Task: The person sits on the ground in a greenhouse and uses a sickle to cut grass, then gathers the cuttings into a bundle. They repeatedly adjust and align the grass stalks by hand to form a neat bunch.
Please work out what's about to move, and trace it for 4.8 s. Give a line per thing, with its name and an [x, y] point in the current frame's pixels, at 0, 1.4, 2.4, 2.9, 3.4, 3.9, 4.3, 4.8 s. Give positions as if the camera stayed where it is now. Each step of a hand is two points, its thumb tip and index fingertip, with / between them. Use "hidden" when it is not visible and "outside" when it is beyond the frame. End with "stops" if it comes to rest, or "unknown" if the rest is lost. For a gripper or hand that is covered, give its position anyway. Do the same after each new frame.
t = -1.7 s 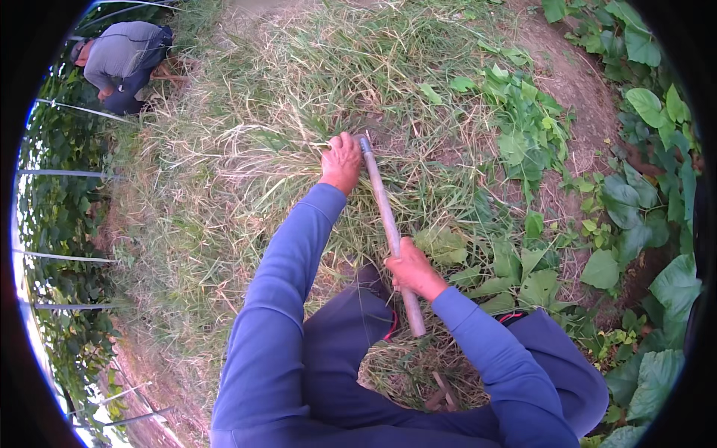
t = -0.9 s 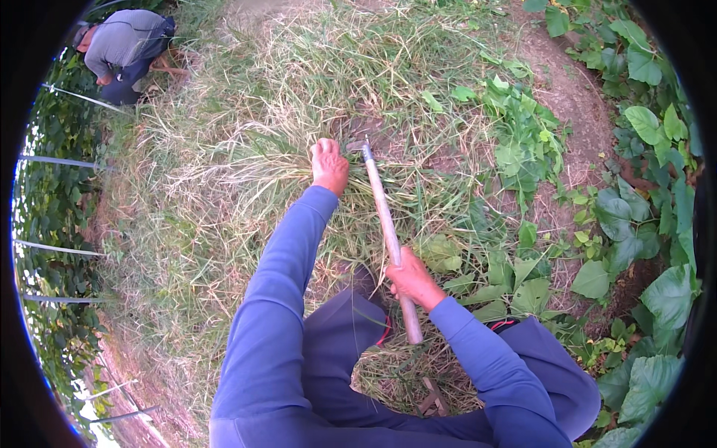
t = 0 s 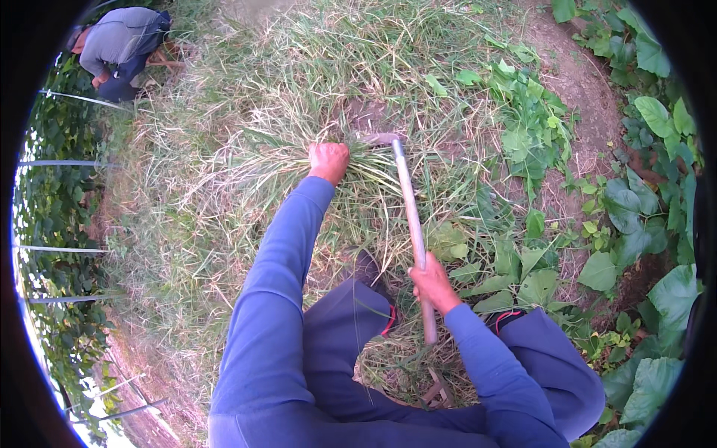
wooden-handled sickle: [413, 222] [450, 267] [552, 272] [581, 171] [510, 203] [498, 160] [478, 130] [443, 142]
bundle of grass stalks: [317, 161] [309, 229] [336, 200] [323, 109] [326, 172] [324, 180] [321, 183] [321, 188]
left hand: [339, 154]/[337, 155] [335, 228]/[335, 222] [360, 196]/[364, 190] [328, 110]/[330, 100] [338, 171]/[340, 165] [336, 178]/[337, 172] [334, 180]/[336, 175] [335, 183]/[337, 178]
right hand: [413, 270]/[418, 264] [461, 322]/[466, 315] [603, 368]/[614, 354] [573, 221]/[573, 218] [480, 263]/[490, 259] [476, 233]/[487, 227] [466, 189]/[475, 183] [442, 194]/[449, 189]

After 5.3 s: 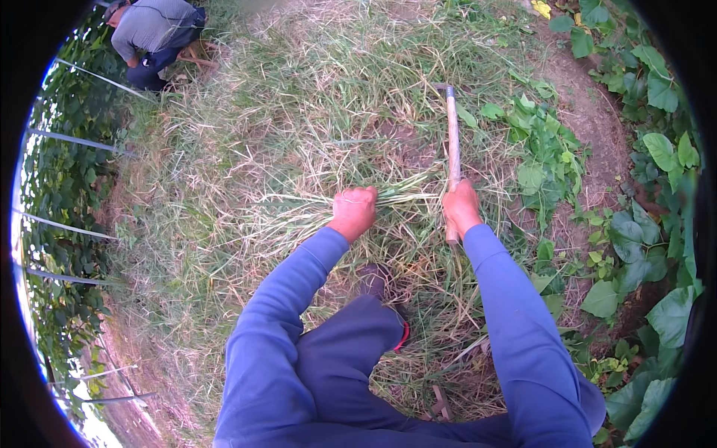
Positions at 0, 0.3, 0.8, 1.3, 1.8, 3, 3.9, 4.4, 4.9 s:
wooden-handled sickle: [454, 155] [464, 155] [445, 162] [447, 163] [437, 180] [446, 175] [473, 196] [438, 165] [432, 143]
bundle of grass stalks: [350, 205] [348, 206] [349, 206] [344, 191] [358, 177] [361, 128] [337, 160] [344, 172] [350, 176]
left hand: [365, 203]/[367, 198] [366, 203]/[366, 199] [368, 204]/[368, 199] [364, 189]/[362, 186] [385, 175]/[385, 167] [371, 126]/[370, 126] [347, 156]/[345, 156] [360, 167]/[357, 166] [364, 172]/[362, 170]
right hand: [447, 194]/[457, 190] [451, 198]/[463, 193] [445, 209]/[454, 201] [436, 209]/[446, 202] [435, 232]/[445, 218] [448, 231]/[460, 220] [454, 266]/[463, 261] [429, 212]/[440, 204] [425, 184]/[437, 178]

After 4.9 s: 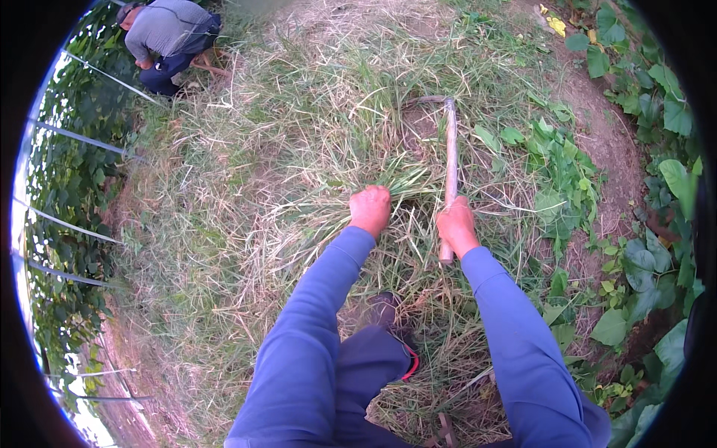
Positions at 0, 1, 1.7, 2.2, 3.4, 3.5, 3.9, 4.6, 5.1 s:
wooden-handled sickle: [451, 170] [414, 203] [417, 214] [431, 195] [462, 349] [471, 367] [534, 374] [461, 428] [461, 428]
bundle of grass stalks: [365, 202] [356, 193] [348, 167] [348, 166] [313, 204] [302, 201] [420, 124] [628, 352] [639, 298]
left hand: [380, 198]/[378, 196] [374, 190]/[374, 179] [356, 163]/[352, 148] [356, 160]/[354, 165] [333, 201]/[332, 203] [322, 195]/[321, 198] [385, 155]/[401, 133] [580, 358]/[600, 332] [588, 352]/[604, 317]
right hand: [443, 214]/[454, 207] [425, 258]/[433, 246] [429, 274]/[436, 262] [436, 239]/[445, 231] [456, 401]/[468, 390] [461, 417]/[472, 406] [499, 408]/[508, 400] [596, 417]/[603, 366] [629, 322]/[637, 299]

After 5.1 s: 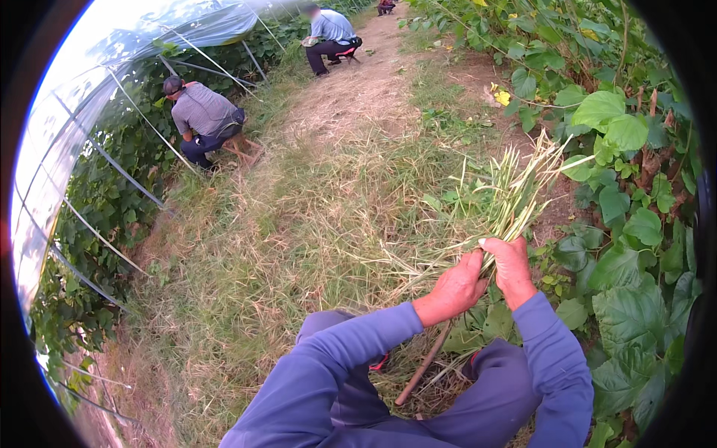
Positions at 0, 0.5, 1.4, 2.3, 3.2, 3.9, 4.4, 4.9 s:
bundle of grass stalks: [495, 230] [534, 226] [487, 247] [452, 235] [455, 239] [462, 248] stops
left hand: [483, 282]/[478, 253] [488, 286]/[490, 257] [491, 260]/[489, 236] [467, 237]/[465, 225] [468, 239]/[467, 226] [474, 244]/[478, 233] [468, 236]/[471, 230] [469, 242]/[471, 235]
right hand: [487, 241]/[488, 228] [526, 234]/[533, 214] [479, 281]/[474, 257] [476, 269]/[474, 265] [502, 257]/[498, 257] [472, 272]/[472, 251] [497, 264]/[496, 249] [506, 257]/[505, 245]

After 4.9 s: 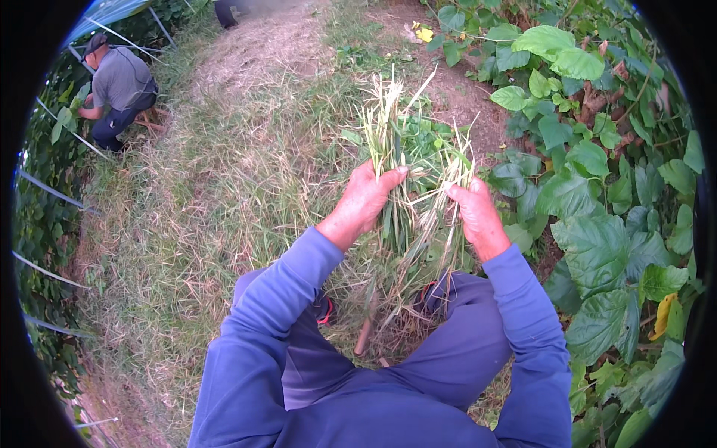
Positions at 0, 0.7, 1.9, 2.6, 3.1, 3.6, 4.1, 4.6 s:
bundle of grass stalks: [401, 181] [418, 191] [415, 187] [421, 184] [429, 190] [429, 199] [430, 197] [442, 194]
left hand: [404, 170]/[405, 163] [418, 190]/[419, 179] [416, 191]/[417, 184] [417, 189]/[420, 182] [428, 201]/[431, 187] [427, 209]/[429, 194] [434, 210]/[435, 192] [443, 213]/[421, 183]
right hand: [447, 185]/[443, 171] [432, 194]/[427, 179] [421, 200]/[417, 188] [442, 189]/[440, 176] [438, 189]/[435, 176] [431, 196]/[429, 177] [434, 199]/[430, 182] [453, 178]/[456, 157]

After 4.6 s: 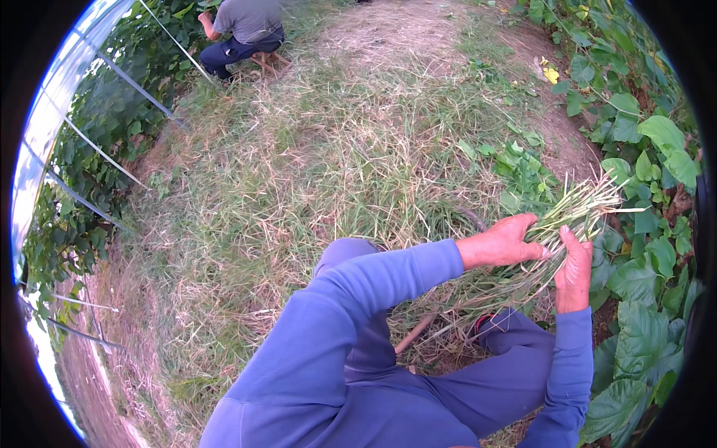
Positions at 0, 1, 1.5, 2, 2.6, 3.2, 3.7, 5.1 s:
bundle of grass stalks: [549, 237] [552, 235] [552, 234] [552, 232] [545, 222] [537, 222] [528, 213] [444, 210]
left hand: [546, 254]/[533, 220] [540, 270]/[546, 239] [541, 268]/[546, 240] [536, 267]/[546, 239] [539, 255]/[551, 232] [538, 253]/[549, 229] [537, 238]/[542, 210] [465, 211]/[452, 188]
right hand: [564, 227]/[570, 209] [563, 224]/[564, 209] [572, 221]/[572, 208] [591, 219]/[585, 209] [567, 223]/[562, 217] [560, 226]/[556, 224] [567, 224]/[562, 226] [593, 215]/[584, 217]

